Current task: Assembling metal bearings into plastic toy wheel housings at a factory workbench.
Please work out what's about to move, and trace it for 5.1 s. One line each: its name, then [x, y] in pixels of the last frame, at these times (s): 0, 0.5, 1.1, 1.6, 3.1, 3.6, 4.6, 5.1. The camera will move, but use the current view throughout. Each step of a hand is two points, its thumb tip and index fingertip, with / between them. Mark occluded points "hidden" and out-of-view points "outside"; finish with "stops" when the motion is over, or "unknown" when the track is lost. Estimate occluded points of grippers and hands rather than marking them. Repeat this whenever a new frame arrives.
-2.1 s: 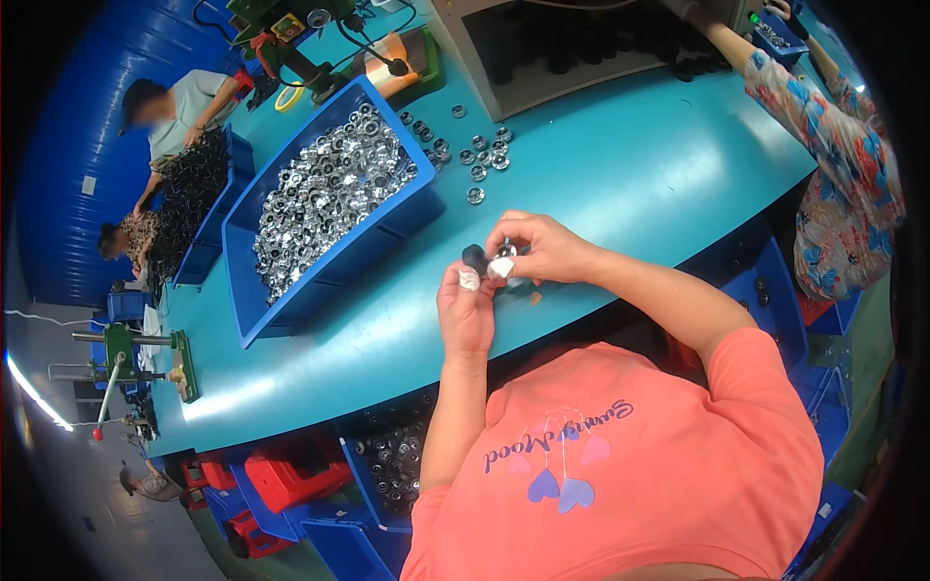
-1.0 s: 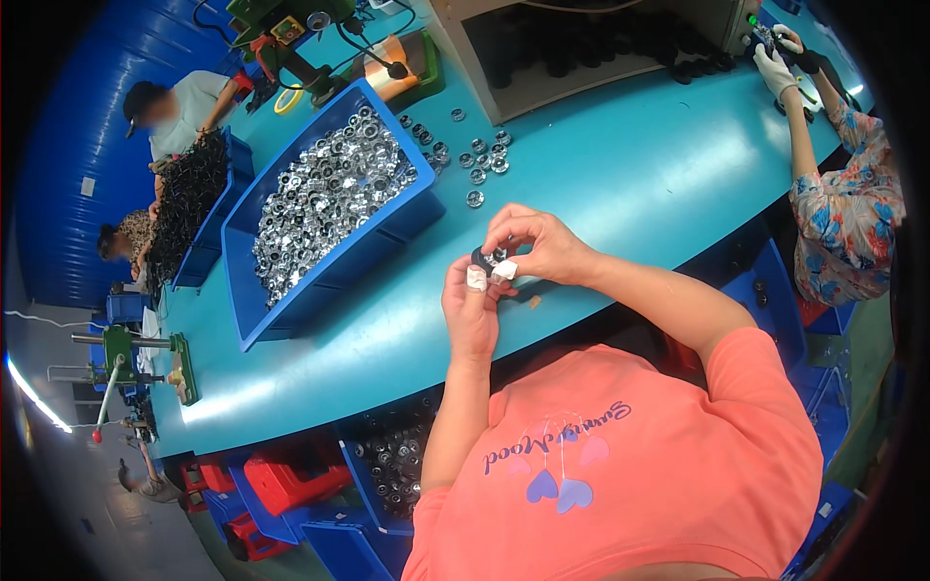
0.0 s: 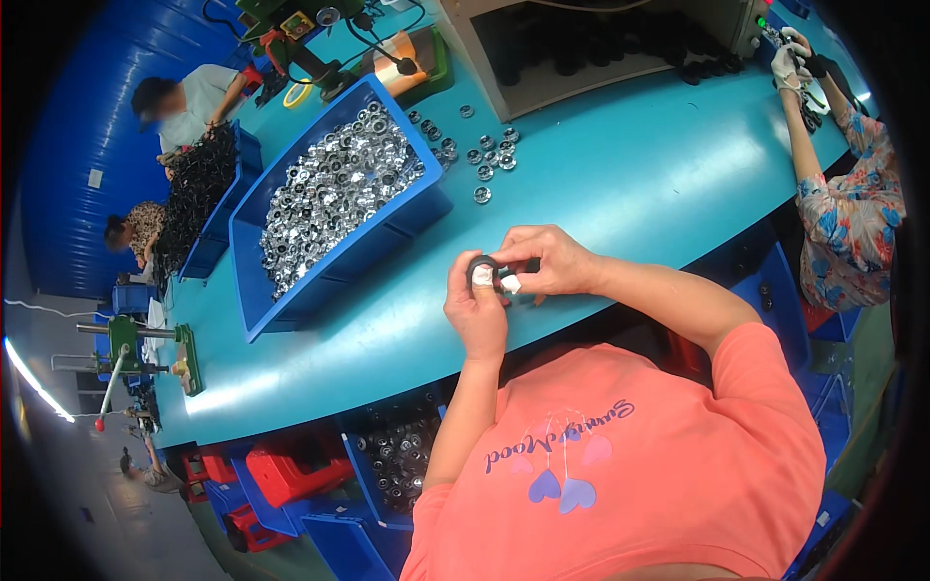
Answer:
black rubber wheel tire: hidden hidden hidden hidden hidden [541, 83] [495, 233] [491, 231]
chrome wheel hub: [482, 195] [482, 195] [482, 195] [482, 195] [482, 195] [482, 195] [497, 194] [503, 194]
left hand: [482, 268]/[477, 252] [491, 264]/[483, 242] [509, 270]/[477, 235] [498, 270]/[489, 244] [435, 381]/[414, 366] [450, 374]/[439, 355] [518, 240]/[488, 216] [516, 240]/[483, 214]
right hand: [511, 287]/[491, 266] [514, 262]/[491, 254] [511, 256]/[491, 250] [509, 261]/[497, 255] [529, 192]/[520, 186] [549, 93]/[543, 77] [505, 208]/[480, 193] [513, 205]/[498, 189]

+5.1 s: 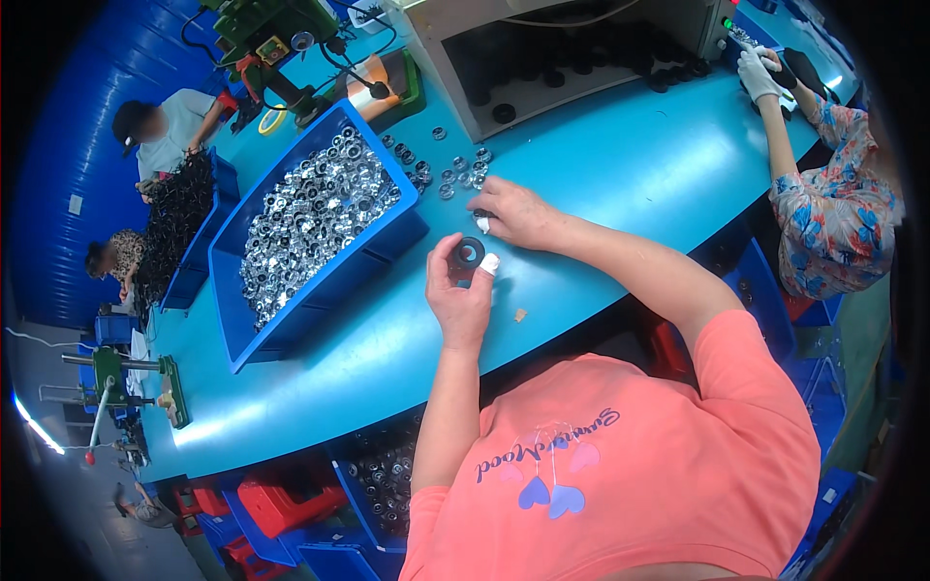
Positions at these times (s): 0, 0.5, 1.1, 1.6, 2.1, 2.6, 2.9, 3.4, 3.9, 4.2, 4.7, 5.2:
chrome wheel hub: [478, 215] [477, 234] [486, 222] [479, 226] [474, 242] [474, 252] [464, 256] [464, 252] [464, 249] [465, 247] [461, 248] [480, 251]
left hand: [493, 260]/[459, 236] [450, 259]/[450, 228] [448, 259]/[451, 229] [448, 258]/[453, 229] [464, 251]/[468, 226] [475, 254]/[467, 233] [464, 254]/[458, 240] [465, 253]/[459, 238] [462, 251]/[461, 236] [467, 250]/[457, 227] [480, 256]/[452, 226] [494, 264]/[474, 231]
right hand: [488, 225]/[472, 210] [485, 243]/[469, 223] [494, 229]/[478, 215] [489, 241]/[491, 231] [488, 253]/[476, 236] [487, 262]/[471, 238] [483, 269]/[466, 249] [484, 274]/[466, 251] [483, 267]/[468, 247] [481, 258]/[465, 240] [485, 248]/[467, 239] [482, 244]/[468, 234]

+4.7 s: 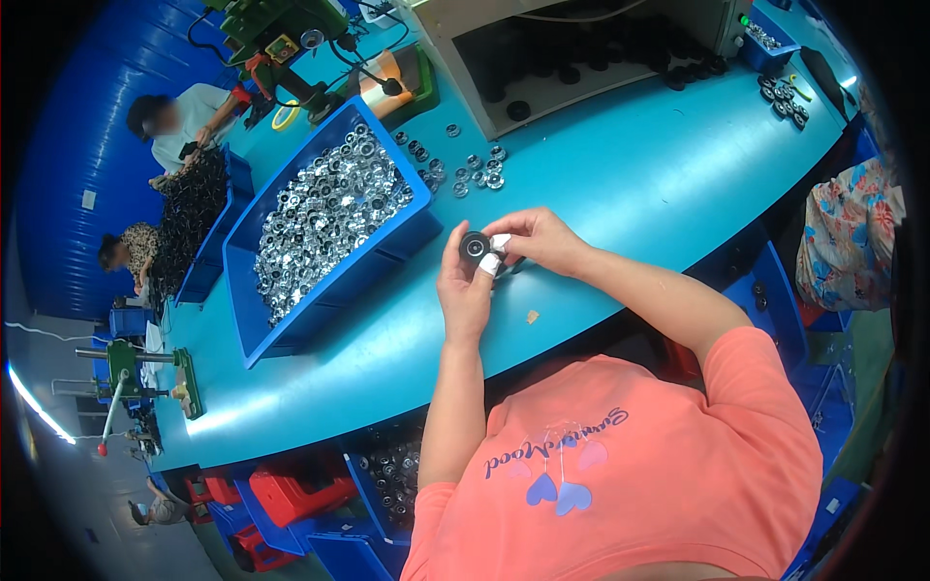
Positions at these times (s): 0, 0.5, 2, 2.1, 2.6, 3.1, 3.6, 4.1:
black rubber wheel tire: [474, 247] [491, 251] [491, 248] [485, 248] [491, 243] [465, 285] hidden hidden
chrome wheel hub: [475, 247] [494, 251] [493, 249] [486, 249] [491, 243] [466, 283] hidden hidden
black rubber wheel tire: [517, 110] [517, 110] [517, 110] [517, 110] [517, 110] [517, 110] [528, 107] [490, 272]
left hand: [494, 255]/[466, 224] [508, 263]/[489, 230] [478, 254]/[482, 237] [472, 254]/[476, 236] [496, 257]/[479, 233] [482, 292]/[455, 267] [407, 454]/[382, 436] [462, 271]/[479, 241]
right hand: [499, 247]/[482, 238] [497, 244]/[483, 232] [500, 253]/[488, 244] [498, 250]/[483, 237] [500, 236]/[486, 221] [498, 241]/[490, 233] [530, 124]/[528, 111] [513, 283]/[499, 269]

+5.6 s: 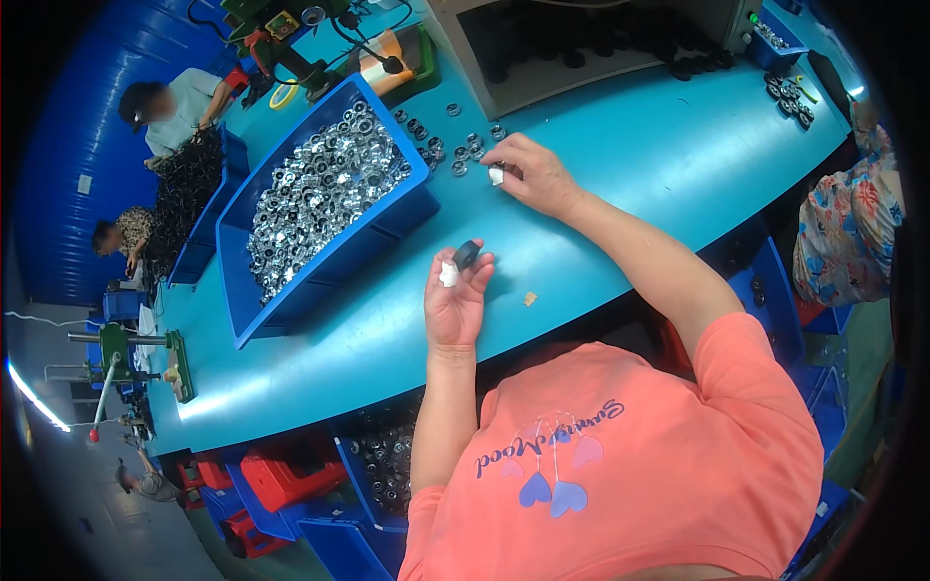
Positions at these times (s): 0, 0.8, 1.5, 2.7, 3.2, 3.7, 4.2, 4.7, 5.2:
chrome wheel hub: [491, 161] [481, 199] [480, 236] [481, 224] [480, 226] stops
left hand: [438, 265]/[452, 245] [428, 261]/[452, 250] [427, 265]/[445, 253] [425, 262]/[439, 237] [428, 265]/[437, 237] [428, 267]/[434, 239] [422, 267]/[433, 242] [460, 264]/[439, 244] [478, 265]/[444, 247]
right hand: [498, 178]/[488, 165] [482, 215]/[468, 199] [480, 257]/[477, 233] [493, 243]/[465, 218] [493, 246]/[465, 223] stops

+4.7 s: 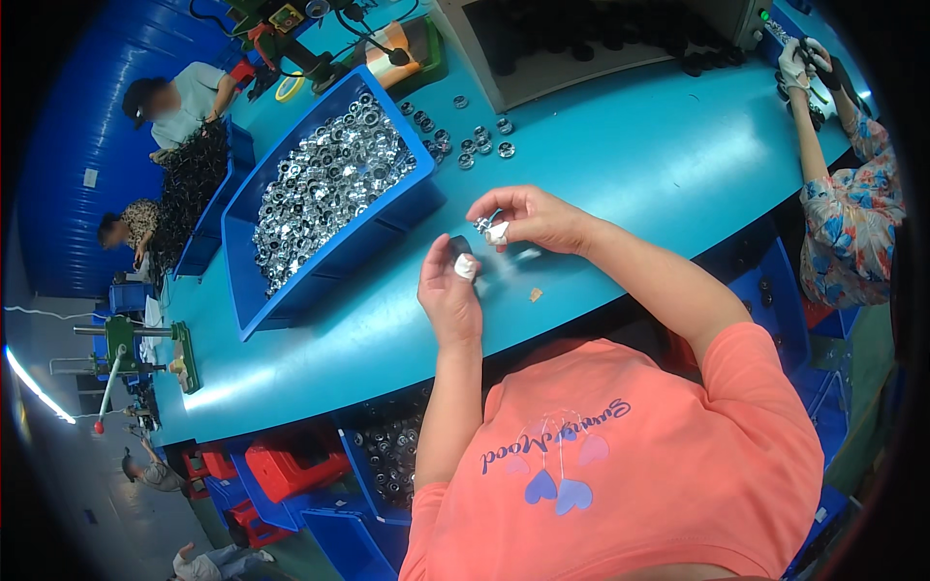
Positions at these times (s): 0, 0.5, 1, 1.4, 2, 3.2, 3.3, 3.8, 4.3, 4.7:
black rubber wheel tire: [461, 250] [467, 254] [468, 255] [476, 238] [431, 293] [459, 254] [463, 236] [485, 193] [483, 202] [456, 249]
chrome wheel hub: [484, 227] [484, 225] [487, 225] [498, 222] [440, 284] [463, 250] [466, 231] [488, 188] [486, 199] [462, 251]
left hand: [465, 258]/[444, 238] [484, 259]/[450, 241] [486, 260]/[451, 242] [471, 247]/[463, 224] [435, 286]/[426, 267] [356, 541]/[340, 539] [387, 558]/[375, 558] [394, 543]/[386, 538] [380, 536]/[369, 530] [382, 400]/[359, 375]
right hand: [494, 239]/[470, 223] [494, 237]/[471, 221] [498, 236]/[473, 221] [507, 237]/[488, 216] [453, 285]/[430, 283] [465, 249]/[449, 250] [469, 229]/[453, 231] [493, 182]/[476, 183] [490, 197]/[472, 199] [470, 258]/[447, 248]

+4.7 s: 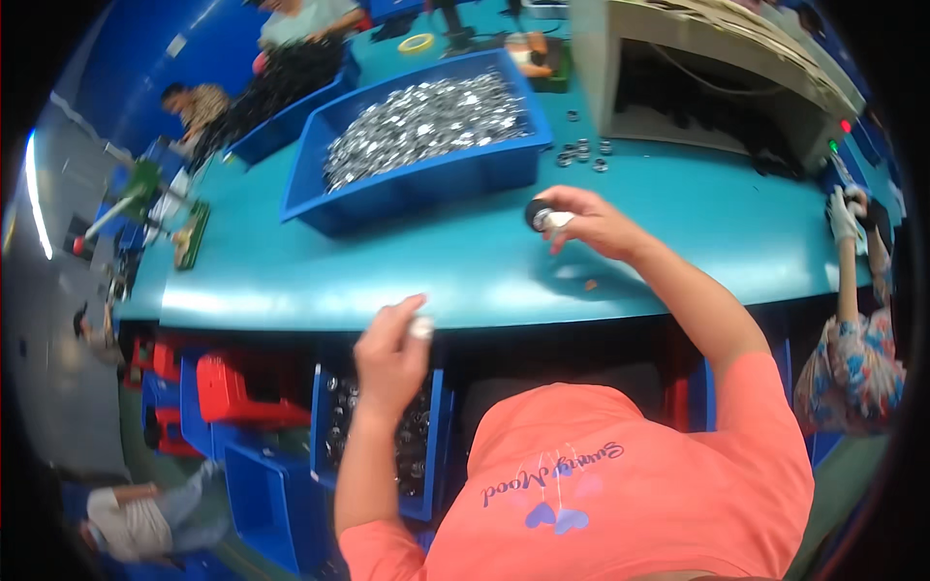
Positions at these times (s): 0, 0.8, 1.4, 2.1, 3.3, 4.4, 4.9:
black rubber wheel tire: [539, 215] [560, 202] [575, 199] [589, 193] [600, 184] [594, 192] [595, 192]
chrome wheel hub: [543, 219] [560, 208] [579, 201] [593, 190] [604, 179] [598, 189] [599, 189]
left hand: [407, 320]/[399, 285] [560, 210]/[554, 189] [576, 206]/[572, 192] [296, 523]/[281, 516] [312, 538]/[329, 540] [297, 505]/[282, 492] [299, 511]/[285, 495]
right hand: [548, 227]/[530, 212] [570, 210]/[557, 189] [594, 196]/[579, 184] [601, 183]/[591, 187] [614, 178]/[604, 181] [606, 184]/[594, 183] [609, 184]/[595, 181]

